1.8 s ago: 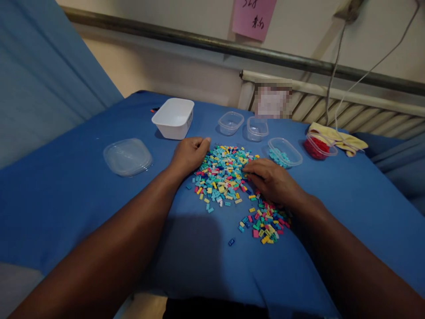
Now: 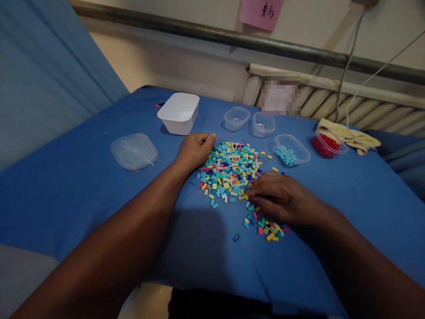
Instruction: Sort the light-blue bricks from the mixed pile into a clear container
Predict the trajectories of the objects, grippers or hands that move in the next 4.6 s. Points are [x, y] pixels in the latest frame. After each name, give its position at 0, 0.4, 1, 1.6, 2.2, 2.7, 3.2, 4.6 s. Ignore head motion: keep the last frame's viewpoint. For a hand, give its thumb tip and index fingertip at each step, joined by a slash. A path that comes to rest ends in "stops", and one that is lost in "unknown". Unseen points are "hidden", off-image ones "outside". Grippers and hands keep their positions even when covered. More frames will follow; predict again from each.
right hand: [256, 199]/[246, 200] [253, 206]/[255, 211] [261, 185]/[256, 185] [255, 185]/[253, 186] [298, 150]/[295, 153] [288, 153]/[283, 150] [259, 177]/[253, 178] [285, 162]/[276, 159]

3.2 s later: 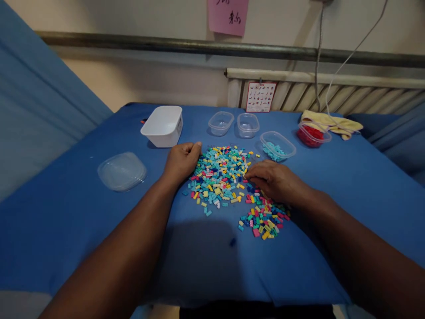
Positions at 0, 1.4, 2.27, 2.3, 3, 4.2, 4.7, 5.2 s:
right hand: [251, 179]/[244, 181] [271, 161]/[263, 160] [244, 200]/[233, 200] [243, 201]/[232, 201] [248, 208]/[239, 207] [244, 195]/[244, 200] [243, 203]/[234, 206] [236, 209]/[234, 211]

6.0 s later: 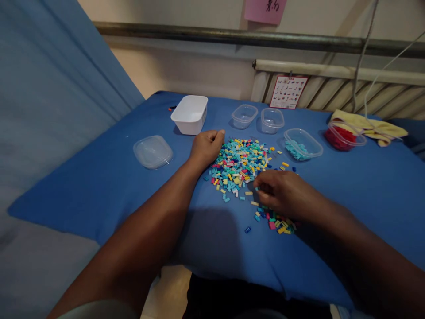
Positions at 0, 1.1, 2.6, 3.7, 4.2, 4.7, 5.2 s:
right hand: [264, 192]/[258, 194] [243, 196]/[238, 197] [250, 194]/[243, 195] [246, 185]/[246, 190] [242, 200]/[238, 203] [245, 193]/[241, 197] [251, 201]/[240, 203]

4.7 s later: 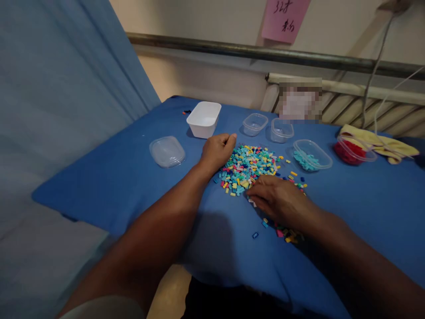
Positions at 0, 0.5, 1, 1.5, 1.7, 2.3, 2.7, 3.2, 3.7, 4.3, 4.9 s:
light-blue brick: hidden [249, 202] [268, 196] [279, 181] [312, 149] hidden hidden hidden hidden hidden hidden
right hand: [254, 198]/[249, 201] [260, 205]/[249, 207] [269, 198]/[262, 198] [282, 180]/[279, 179] [310, 153]/[307, 150] [247, 188]/[241, 190] [255, 185]/[246, 184] [256, 210]/[249, 211] [262, 196]/[253, 195] [265, 204]/[252, 204] [277, 192]/[264, 192]

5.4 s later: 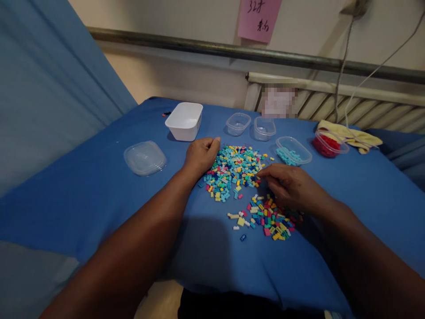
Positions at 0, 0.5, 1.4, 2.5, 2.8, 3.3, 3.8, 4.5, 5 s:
light-blue brick: hidden hidden hidden hidden [244, 192] [293, 146] hidden hidden hidden
right hand: [268, 181]/[256, 180] [264, 185]/[250, 183] [256, 191]/[253, 186] [248, 197]/[243, 201] [254, 195]/[251, 199] [292, 150]/[287, 147] [263, 183]/[247, 182] [265, 180]/[249, 175] [268, 183]/[252, 181]

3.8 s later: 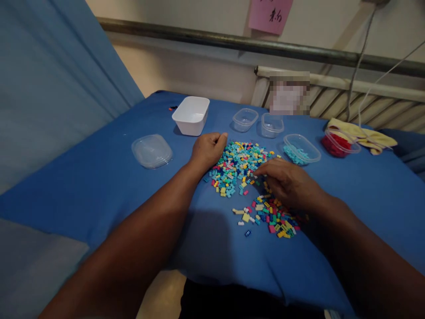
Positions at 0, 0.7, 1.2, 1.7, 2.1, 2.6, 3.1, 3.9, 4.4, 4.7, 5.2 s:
right hand: [269, 179]/[252, 178] [271, 177]/[255, 171] [274, 180]/[257, 177] [268, 183]/[251, 178] [272, 179]/[259, 177] [262, 185]/[252, 184] [247, 192]/[241, 194] [248, 195]/[245, 202] [242, 203]/[240, 211] [245, 203]/[240, 209] [274, 175]/[270, 178]

